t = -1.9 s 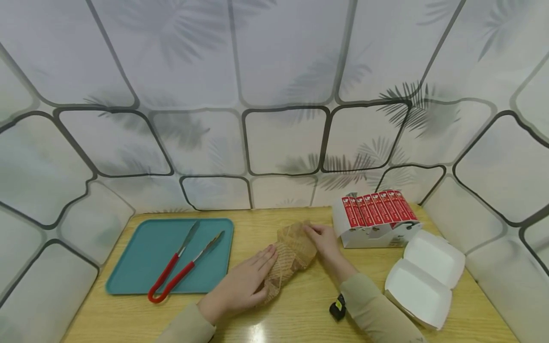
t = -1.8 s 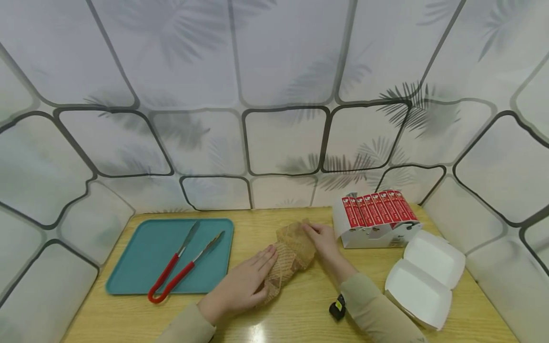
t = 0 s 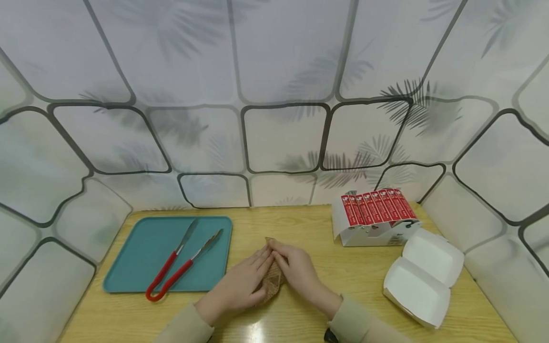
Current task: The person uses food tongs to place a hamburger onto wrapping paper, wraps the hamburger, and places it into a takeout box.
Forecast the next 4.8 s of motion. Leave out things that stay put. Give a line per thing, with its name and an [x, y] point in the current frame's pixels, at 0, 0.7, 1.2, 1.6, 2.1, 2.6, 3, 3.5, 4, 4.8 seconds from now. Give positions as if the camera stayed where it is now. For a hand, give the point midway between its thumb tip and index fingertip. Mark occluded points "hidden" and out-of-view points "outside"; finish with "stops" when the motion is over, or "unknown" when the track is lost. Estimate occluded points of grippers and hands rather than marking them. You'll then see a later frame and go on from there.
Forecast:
left hand: [271, 267] [263, 259] [266, 276] [266, 277] [267, 276] [260, 291] [251, 302] [238, 295] [245, 277] [264, 253]
right hand: [271, 246] [268, 258] [267, 266] [268, 271] [272, 277] [273, 277] unknown

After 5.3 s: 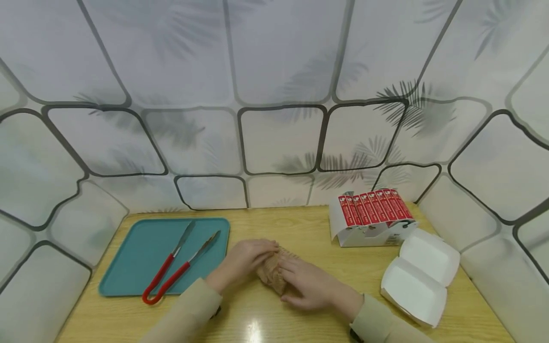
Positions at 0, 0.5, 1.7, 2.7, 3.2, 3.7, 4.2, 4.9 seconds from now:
hamburger in brown wrapping paper: [272, 269] [273, 267] [272, 269] [276, 266] [278, 265] [279, 266] stops
left hand: [275, 251] [275, 249] [273, 251] [272, 263] [275, 270] [278, 269] stops
right hand: [278, 282] [282, 274] [282, 283] [283, 285] [286, 281] [289, 279] [293, 265] [318, 218]

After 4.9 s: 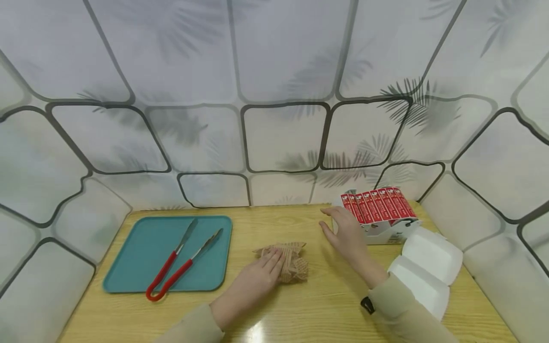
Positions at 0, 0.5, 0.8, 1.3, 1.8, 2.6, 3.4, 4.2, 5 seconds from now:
red sticker strip: [347, 203] [347, 206] [347, 202] [347, 200] [349, 199] [351, 202] [349, 206] [351, 203] [315, 220]
right hand: [320, 217] [332, 201] [339, 193] [343, 193] [345, 195] [347, 195] [348, 194] [346, 195] [306, 208]

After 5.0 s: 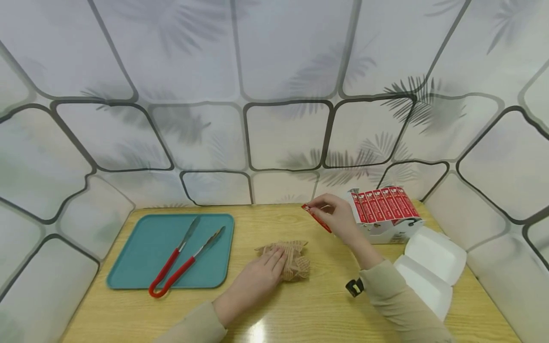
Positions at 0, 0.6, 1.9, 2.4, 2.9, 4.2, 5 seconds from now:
red sticker strip: [317, 219] [296, 229] [280, 243] [277, 245] stops
left hand: [283, 262] [282, 261] [283, 261] [282, 260] [283, 260] [279, 263] [272, 261]
right hand: [308, 207] [288, 220] [271, 237] [271, 240] [277, 232] [281, 251] [280, 253]

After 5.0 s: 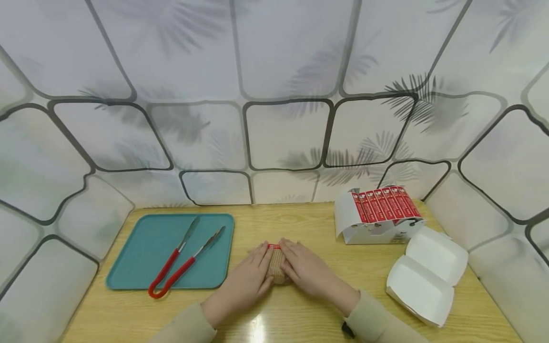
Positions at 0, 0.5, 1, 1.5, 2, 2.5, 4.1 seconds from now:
right hand: [280, 253] [284, 253] [281, 255] [285, 253] [302, 247] [330, 242] [444, 257]

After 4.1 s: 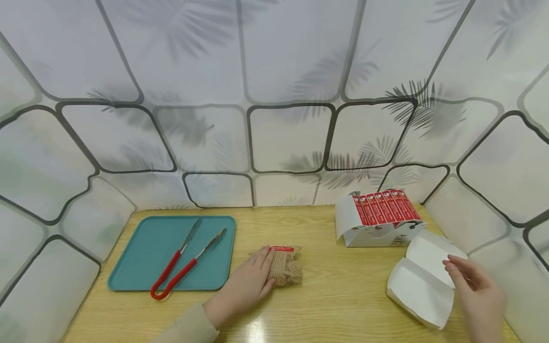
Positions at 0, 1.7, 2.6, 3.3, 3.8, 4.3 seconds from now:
white clamshell takeout box: [428, 278] [428, 277] [435, 277] [427, 251] [420, 228] [376, 218]
right hand: [444, 259] [456, 295] [465, 295] unknown

